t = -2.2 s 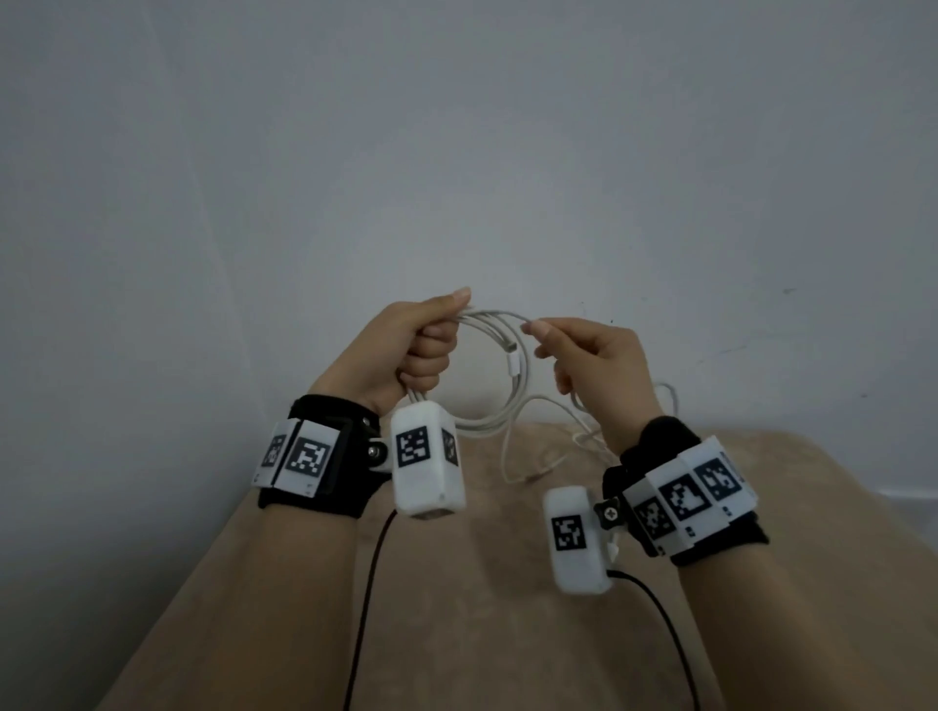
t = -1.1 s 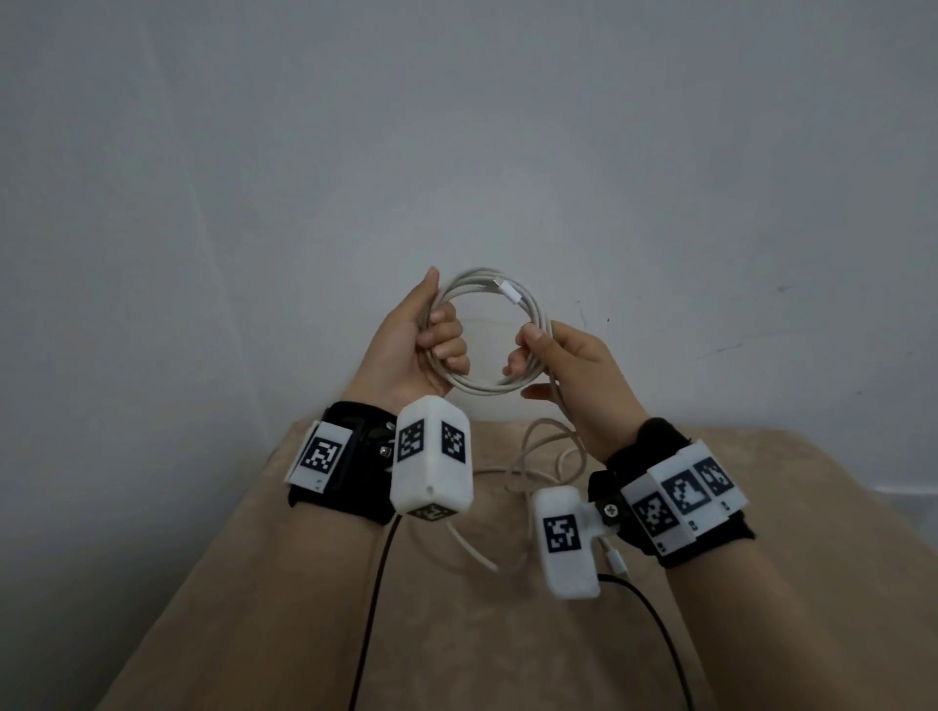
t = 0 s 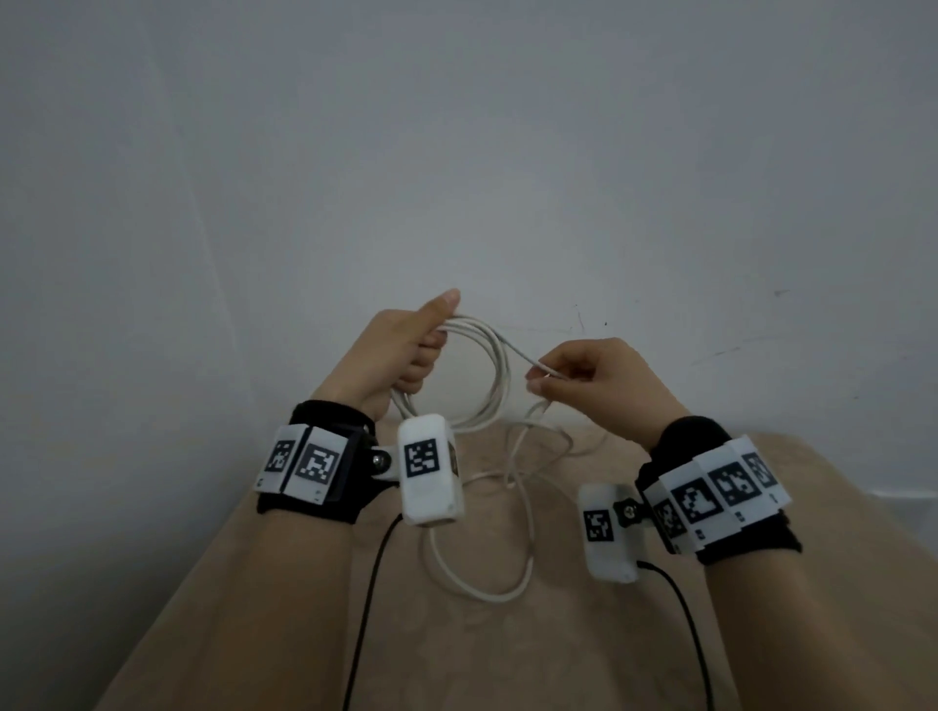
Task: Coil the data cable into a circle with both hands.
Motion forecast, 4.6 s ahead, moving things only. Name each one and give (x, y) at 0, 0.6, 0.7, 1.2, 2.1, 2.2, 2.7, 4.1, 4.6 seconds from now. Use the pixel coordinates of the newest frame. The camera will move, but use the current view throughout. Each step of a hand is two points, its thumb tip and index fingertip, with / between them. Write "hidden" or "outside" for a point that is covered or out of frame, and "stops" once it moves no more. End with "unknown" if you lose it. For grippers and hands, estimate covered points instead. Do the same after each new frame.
white data cable: (457, 375) (422, 343) (405, 341) (449, 389) (447, 335) (438, 326) (432, 358) (425, 347) (443, 337)
left hand: (461, 288)/(421, 334) (384, 259)/(369, 309) (362, 260)/(347, 312) (469, 307)/(424, 338) (402, 255)/(379, 310) (386, 247)/(367, 306) (407, 275)/(369, 326) (403, 268)/(365, 316) (408, 262)/(376, 306)
right hand: (528, 382)/(528, 382) (590, 355)/(583, 355) (603, 342)/(595, 347) (563, 346)/(556, 363) (560, 353)/(527, 346) (540, 390)/(504, 374) (528, 384)/(530, 412) (582, 340)/(564, 347) (547, 324)/(526, 349)

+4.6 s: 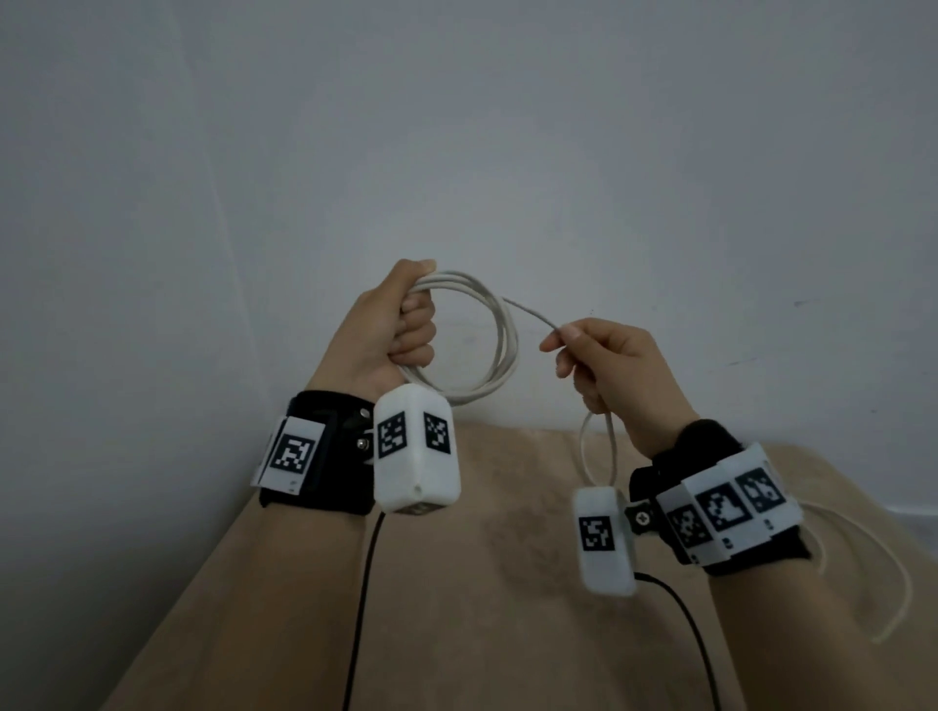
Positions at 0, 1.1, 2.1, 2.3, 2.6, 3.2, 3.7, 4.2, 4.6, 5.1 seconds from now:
white data cable: (462, 339) (490, 325) (497, 398) (496, 398) (483, 356) (491, 337) (500, 336) (510, 344) (505, 428) (512, 401)
left hand: (430, 263)/(398, 305) (437, 289)/(429, 319) (498, 317)/(495, 370) (509, 319)/(490, 365) (458, 280)/(447, 325) (439, 278)/(440, 321) (444, 284)/(450, 326) (465, 289)/(479, 321) (520, 332)/(507, 393) (527, 320)/(485, 355)
right hand: (566, 328)/(545, 353) (537, 325)/(509, 329) (533, 363)/(514, 383) (531, 362)/(508, 380) (547, 346)/(525, 370) (553, 321)/(523, 360) (554, 316)/(530, 347) (564, 318)/(543, 345) (530, 365)/(520, 405) (570, 327)/(538, 357)

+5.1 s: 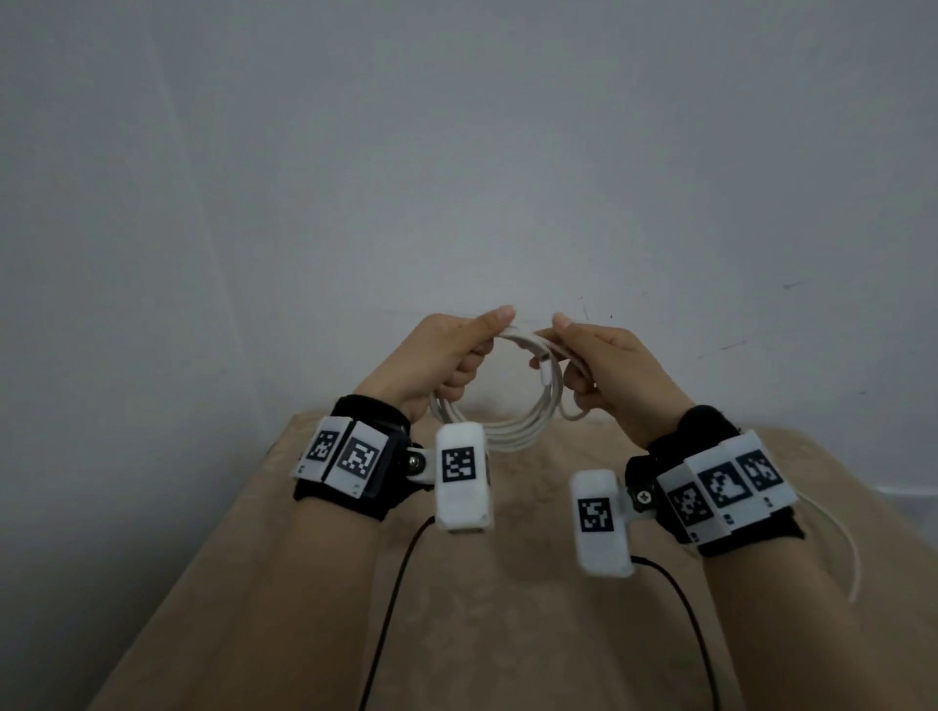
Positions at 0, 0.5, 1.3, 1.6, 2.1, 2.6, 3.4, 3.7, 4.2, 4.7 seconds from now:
white data cable: (500, 390) (484, 333) (492, 342) (495, 386) (491, 432) (491, 354) (457, 302) (468, 302) (497, 307) (545, 304)
left hand: (513, 307)/(471, 344) (440, 253)/(421, 308) (456, 274)/(450, 319) (471, 275)/(480, 354) (533, 357)/(500, 400) (480, 266)/(451, 318) (393, 227)/(398, 287) (404, 234)/(413, 291) (427, 251)/(446, 300) (479, 261)/(508, 301)
right hand: (557, 314)/(526, 345) (562, 304)/(525, 326) (535, 318)/(526, 345) (527, 344)/(523, 373) (503, 373)/(497, 405) (563, 297)/(544, 324) (532, 331)/(520, 334) (528, 330)/(488, 323) (519, 316)/(516, 317) (589, 309)/(564, 298)

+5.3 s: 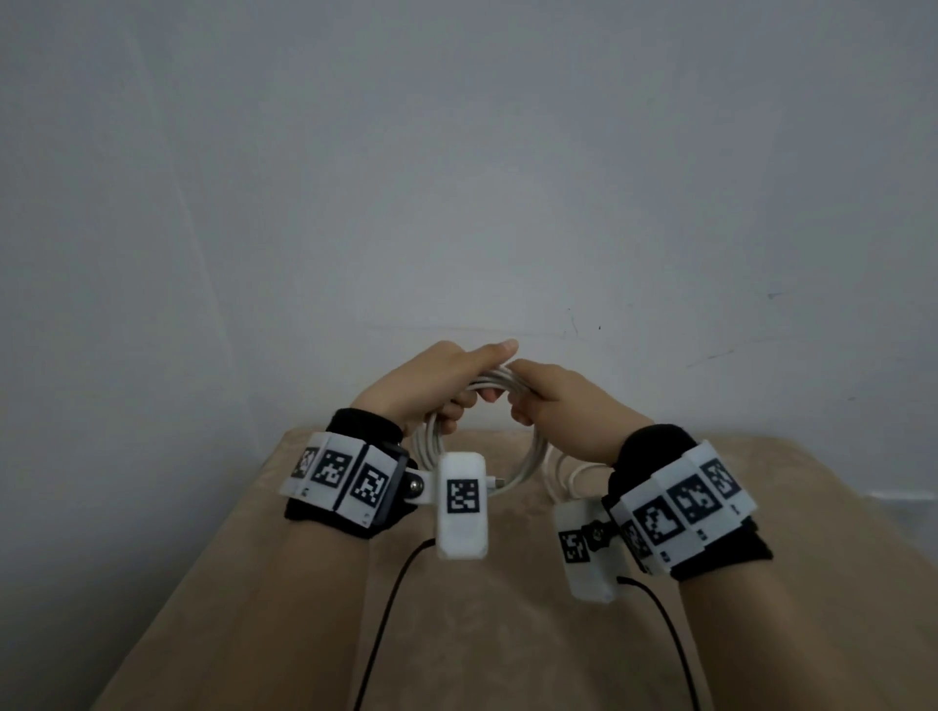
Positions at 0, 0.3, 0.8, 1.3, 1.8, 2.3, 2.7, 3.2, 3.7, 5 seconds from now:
white data cable: (485, 432) (488, 426) (460, 362) (435, 344) (425, 333) (414, 338) (406, 348) (485, 478) (482, 473) (475, 473)
left hand: (519, 339)/(494, 397) (524, 336)/(484, 383) (441, 268)/(414, 327) (388, 249)/(374, 311) (360, 248)/(362, 312) (355, 257)/(356, 318) (354, 269)/(349, 327) (500, 402)/(474, 444) (478, 392)/(462, 411) (507, 341)/(497, 323)
right hand: (515, 393)/(495, 398) (510, 377)/(503, 398) (543, 321)/(536, 342) (557, 364)/(550, 367) (518, 419)/(517, 407) (545, 336)/(531, 343) (573, 331)/(563, 325) (606, 311)/(598, 316) (575, 326)/(564, 327) (520, 364)/(515, 363)

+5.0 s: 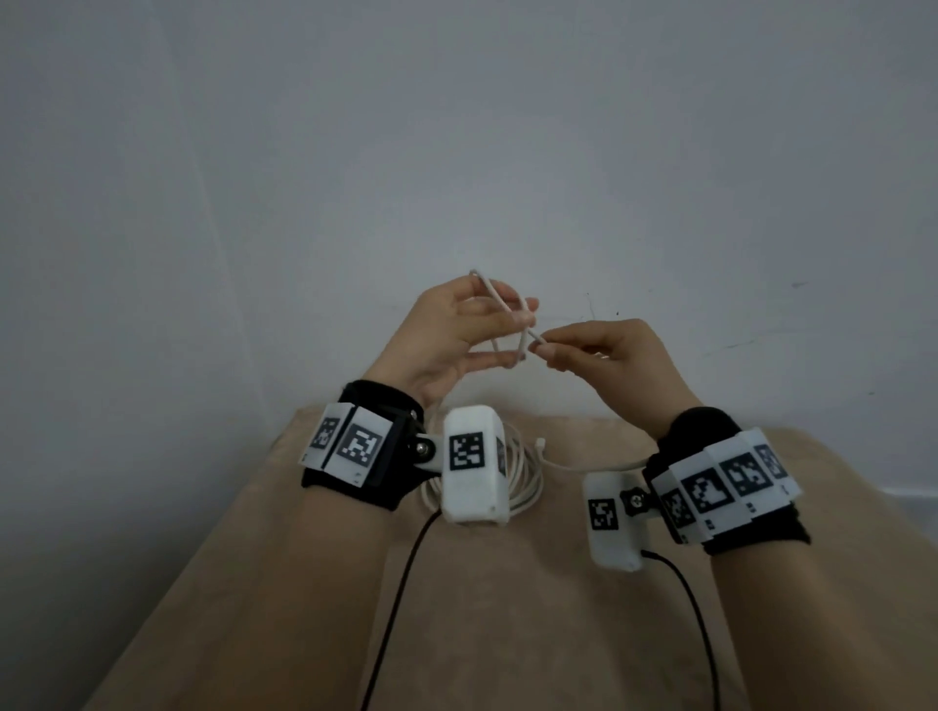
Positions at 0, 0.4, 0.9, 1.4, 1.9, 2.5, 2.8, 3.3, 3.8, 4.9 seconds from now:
left hand: (527, 323)/(517, 304) (521, 315)/(512, 308) (528, 308)/(525, 304) (531, 311)/(527, 309) (461, 264)/(434, 273) (471, 260)/(451, 274) (545, 287)/(546, 306) (522, 273)/(534, 298) (516, 278)/(535, 308) (462, 416)/(432, 427)
right hand: (539, 347)/(535, 345) (549, 360)/(552, 333) (508, 365)/(493, 350) (538, 323)/(518, 319) (560, 333)/(552, 345) (544, 333)/(534, 348) (535, 312)/(517, 322) (528, 320)/(518, 317) (551, 318)/(547, 321) (709, 318)/(697, 317)

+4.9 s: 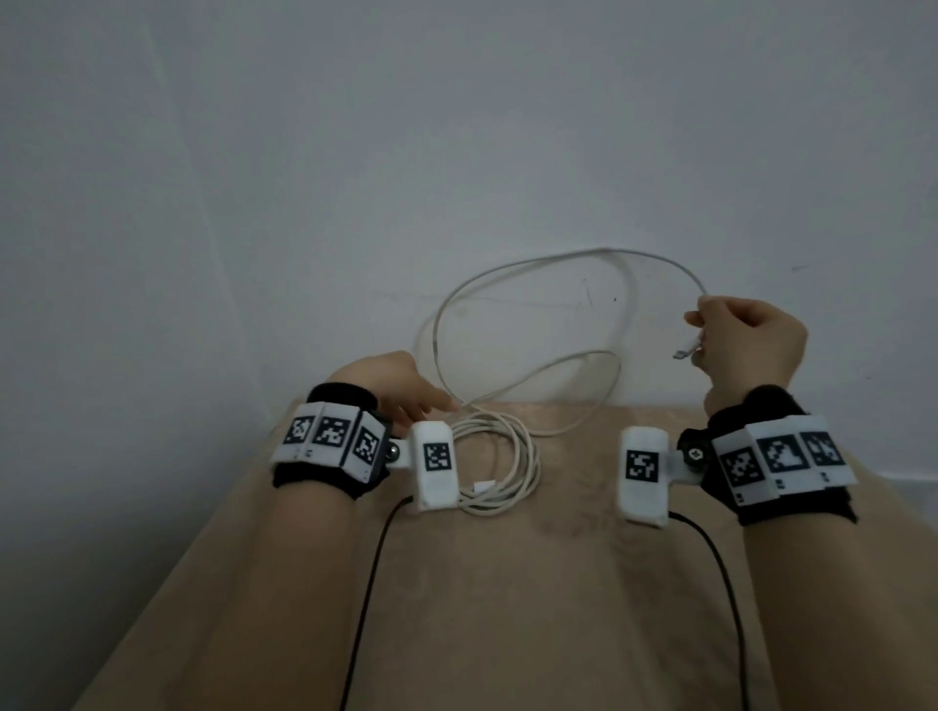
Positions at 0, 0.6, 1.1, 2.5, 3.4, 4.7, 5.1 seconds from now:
white data cable: (492, 452) (502, 443) (480, 354) (474, 309) (507, 268) (542, 318) (520, 328)
left hand: (459, 404)/(428, 416) (470, 417)/(459, 420) (474, 297)/(491, 317) (447, 236)/(448, 261) (450, 239)/(462, 259) (527, 280)/(506, 302) (511, 246)/(473, 283)
right hand: (707, 302)/(695, 302) (701, 305)/(691, 302) (762, 280)/(760, 260) (599, 258)/(574, 277) (560, 279)/(524, 273) (591, 290)/(575, 294) (581, 259)/(531, 300)

